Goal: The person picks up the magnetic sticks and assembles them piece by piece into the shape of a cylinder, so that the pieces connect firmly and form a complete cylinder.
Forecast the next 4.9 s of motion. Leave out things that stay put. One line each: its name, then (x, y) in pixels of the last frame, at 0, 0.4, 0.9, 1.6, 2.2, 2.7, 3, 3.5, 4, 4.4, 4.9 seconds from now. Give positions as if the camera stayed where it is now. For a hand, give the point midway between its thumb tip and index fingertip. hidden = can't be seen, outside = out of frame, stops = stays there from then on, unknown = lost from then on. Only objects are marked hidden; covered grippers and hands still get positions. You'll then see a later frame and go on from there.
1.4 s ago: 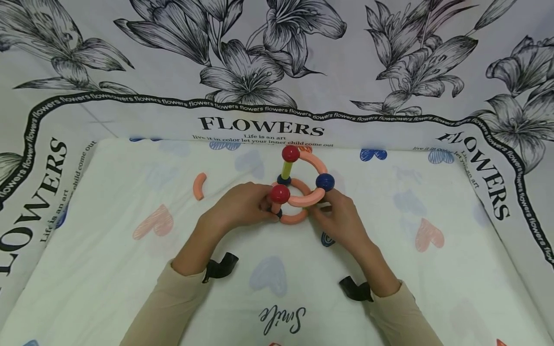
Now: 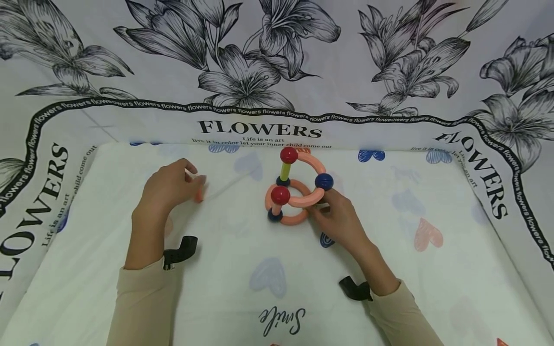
curved orange magnetic stick: (199, 190) (201, 189) (209, 188) (224, 181) (256, 166) (265, 169) (266, 166) (268, 167) (270, 168) (271, 170) (272, 173)
left hand: (193, 178) (194, 184) (207, 186) (224, 176) (252, 162) (259, 165) (260, 161) (263, 162) stops

